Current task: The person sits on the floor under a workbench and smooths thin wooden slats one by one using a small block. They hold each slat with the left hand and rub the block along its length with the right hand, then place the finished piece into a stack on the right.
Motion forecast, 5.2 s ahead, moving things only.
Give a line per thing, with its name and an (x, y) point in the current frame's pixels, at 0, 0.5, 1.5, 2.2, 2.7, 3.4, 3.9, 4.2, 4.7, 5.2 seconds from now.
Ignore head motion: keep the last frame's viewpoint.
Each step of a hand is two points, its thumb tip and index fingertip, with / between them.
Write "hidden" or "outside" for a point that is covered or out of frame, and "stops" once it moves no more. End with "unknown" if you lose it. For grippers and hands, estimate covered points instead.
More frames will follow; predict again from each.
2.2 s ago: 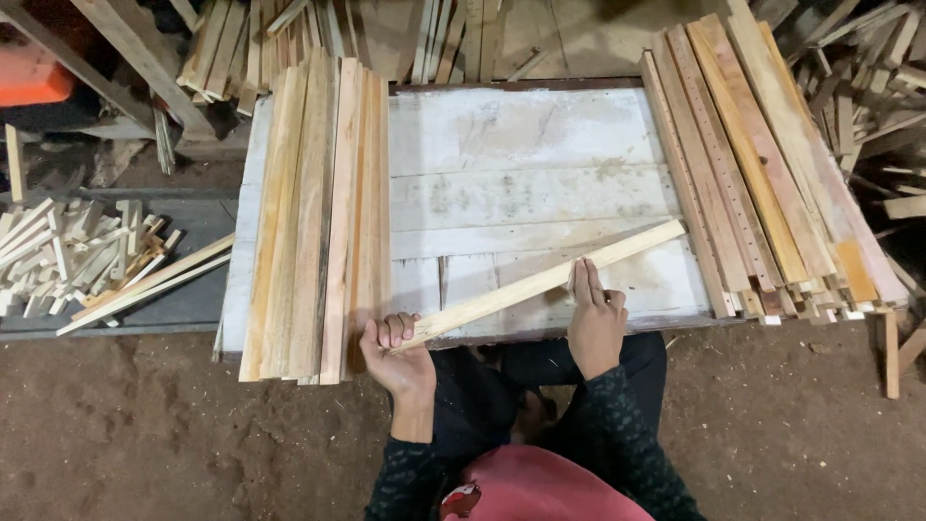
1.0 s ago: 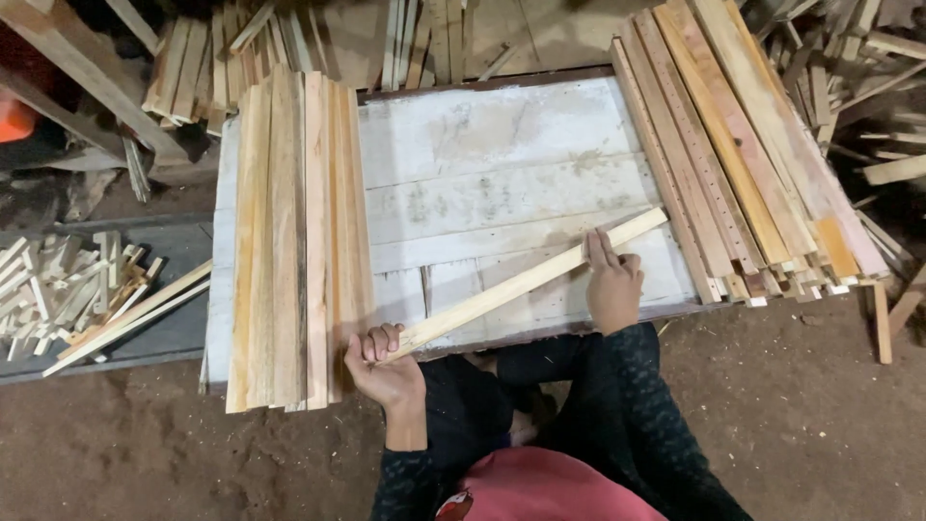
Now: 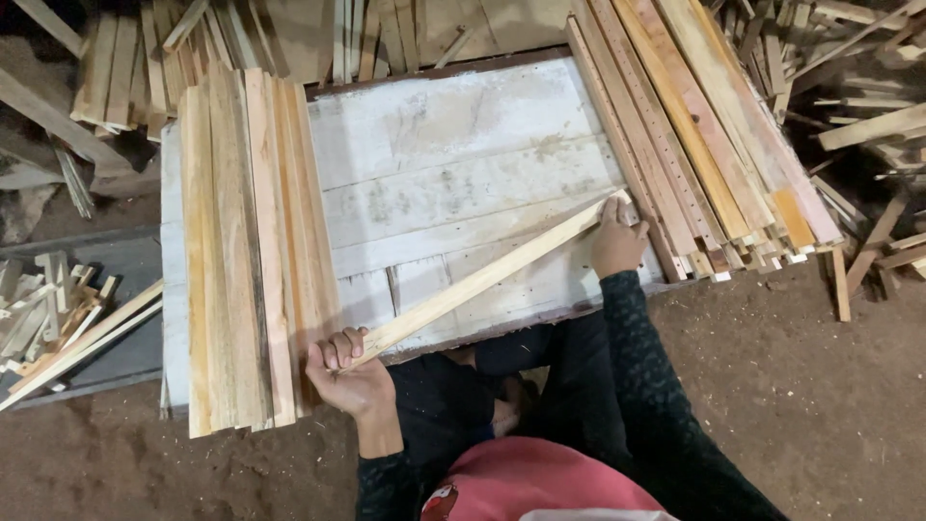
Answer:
thin pale wooden slat: (486, 278) (484, 277) (469, 270) (467, 273) (468, 269) stops
small sanding block: (612, 214) (591, 222) (569, 227) (617, 197) (573, 221) (512, 254) (452, 291) (453, 285) (506, 264) (562, 235)
left hand: (308, 350)/(334, 374) (307, 346)/(330, 371) (293, 344)/(317, 346) (300, 350)/(320, 354) (299, 344)/(321, 347) (304, 343)/(324, 347) (306, 349)/(323, 355) stops
right hand: (607, 229)/(615, 203) (599, 241)/(594, 208) (578, 254)/(565, 214) (605, 205)/(618, 181) (584, 241)/(568, 211) (526, 269)/(502, 240) (457, 306)/(442, 277) (453, 304)/(444, 275) (520, 276)/(508, 243) (568, 246)/(561, 215)

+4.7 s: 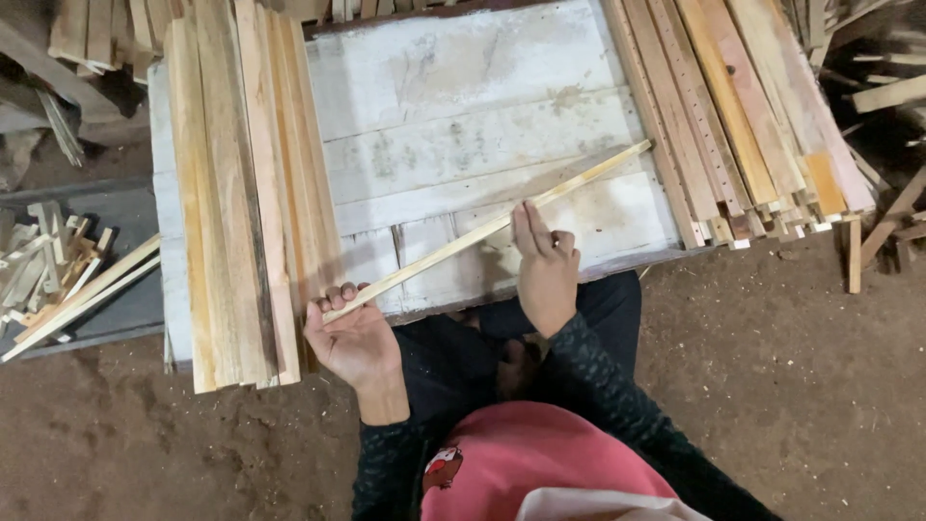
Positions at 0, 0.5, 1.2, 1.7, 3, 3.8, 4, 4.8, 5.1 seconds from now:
thin pale wooden slat: (486, 230) (488, 226) (487, 224) (491, 223) (612, 38) (448, 246) stops
small sanding block: (524, 226) (582, 196) (638, 153) (579, 191) (675, 70) (557, 240) (616, 233) (582, 198) (602, 183)
left hand: (305, 310)/(326, 317) (304, 304)/(325, 315) (306, 298)/(325, 307) (312, 298)/(330, 307) (359, 191)/(382, 191) (240, 311)/(277, 315) (235, 313)/(272, 312) (245, 306)/(276, 335) (246, 305)/(277, 333)
right hand: (538, 238)/(527, 203) (587, 209)/(582, 175) (635, 169)/(644, 135) (584, 211)/(582, 171) (735, 4)/outside (583, 201)/(554, 200) (657, 204)/(629, 205) (578, 195)/(584, 179) (588, 181)/(594, 166)

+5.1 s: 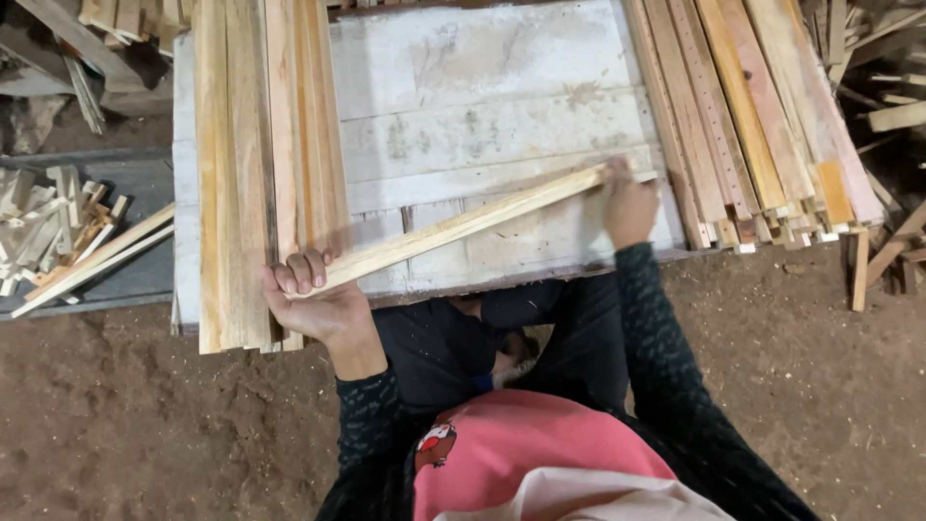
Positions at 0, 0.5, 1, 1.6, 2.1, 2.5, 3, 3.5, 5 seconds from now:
small sanding block: (613, 178) (558, 197) (523, 216) (486, 224) (548, 212) (593, 184) (579, 186) (584, 193) (581, 195)
left hand: (264, 268)/(292, 296) (263, 272)/(291, 297) (270, 274)/(276, 265) (275, 277)/(279, 271) (274, 280)/(279, 276) (269, 281)/(274, 277) (267, 280)/(272, 276) (267, 278)/(273, 274) (270, 283)/(284, 289)
right hand: (600, 176)/(606, 161) (551, 204)/(553, 186) (517, 219)/(520, 196) (484, 236)/(484, 207) (545, 213)/(548, 190) (585, 187)/(593, 173) (572, 188)/(579, 173) (577, 197)/(582, 182) (566, 198)/(573, 181)

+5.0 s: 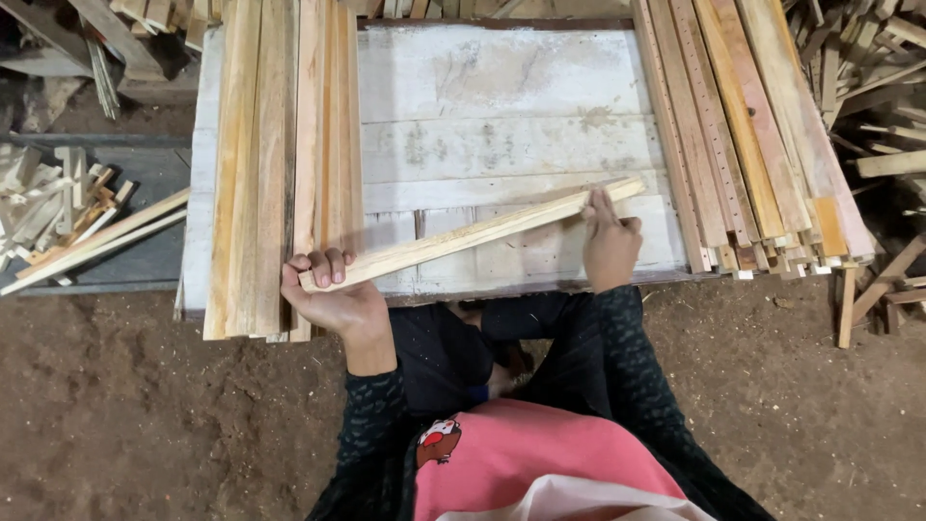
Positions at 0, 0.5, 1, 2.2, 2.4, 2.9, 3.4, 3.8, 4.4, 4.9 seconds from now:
thin pale wooden slat: (473, 234) (472, 237) (463, 236) (449, 233) (447, 226) (446, 226) (459, 220) (465, 232) (473, 241) (471, 249)
small sanding block: (595, 208) (495, 234) (501, 238) (654, 188) (628, 188) (614, 194) (614, 183) (618, 190) (594, 211) (540, 231)
left hand: (290, 266)/(303, 274) (287, 271)/(306, 288) (281, 271)/(302, 289) (270, 269)/(289, 274) (269, 261)/(281, 254) (263, 250)/(284, 249) (297, 250)/(311, 281) (299, 261)/(312, 289) (296, 284)/(309, 310) (295, 290)/(309, 314)
right hand: (580, 210)/(588, 194) (487, 244)/(489, 217) (501, 249)/(501, 225) (659, 177)/(654, 170) (622, 185)/(625, 165) (607, 191)/(612, 171) (607, 184)/(612, 167) (605, 190)/(605, 173) (591, 222)/(590, 202) (538, 247)/(533, 223)

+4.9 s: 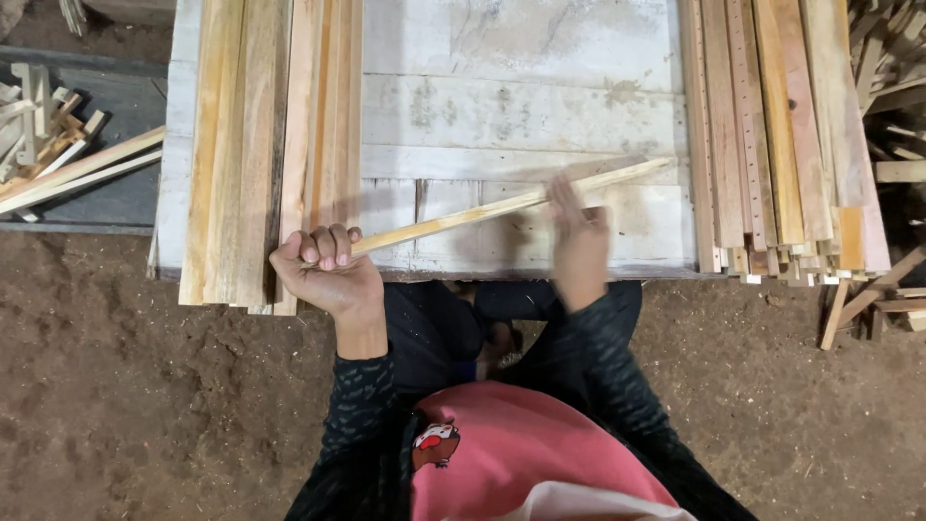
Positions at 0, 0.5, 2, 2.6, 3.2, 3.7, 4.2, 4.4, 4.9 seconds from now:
thin pale wooden slat: (488, 211) (491, 206) (481, 191) stops
small sanding block: (558, 198) (533, 201) (672, 146) (629, 171) (657, 164) (656, 157) (668, 199) (684, 181) (657, 162)
left hand: (297, 239)/(311, 267) (294, 236)/(309, 263) (265, 211)/(298, 224) (273, 211)/(297, 226) (284, 217)/(315, 247) (285, 210)/(315, 247) stops
right hand: (554, 215)/(553, 189) (532, 211)/(534, 186) (688, 131)/(676, 131) (628, 169)/(630, 154) (642, 163)/(654, 150) (661, 148)/(657, 147) (680, 194)/(685, 163) (678, 190)/(695, 154) (644, 186)/(645, 149)

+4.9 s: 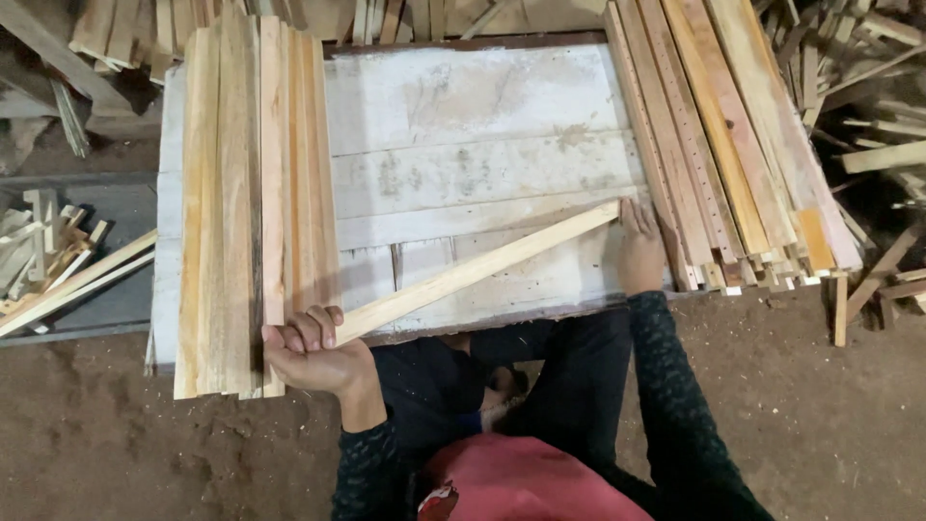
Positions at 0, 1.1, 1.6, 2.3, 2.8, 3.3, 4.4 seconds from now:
thin pale wooden slat: (460, 276) (464, 277) (460, 283) (464, 281) (466, 278) (466, 274) (469, 260)
small sanding block: (629, 214) (516, 258) (519, 261) (547, 238) (561, 243) (525, 255) (553, 230)
left hand: (266, 329)/(301, 360) (274, 334)/(307, 363) (275, 336)/(307, 365) (276, 342)/(306, 372) (276, 338)/(306, 364) (275, 333)/(304, 354) (273, 337)/(295, 337)
right hand: (622, 238)/(616, 204) (523, 268)/(514, 246) (530, 279)/(511, 250) (557, 258)/(539, 227) (570, 258)/(562, 225) (538, 269)/(521, 240) (556, 250)/(547, 219)

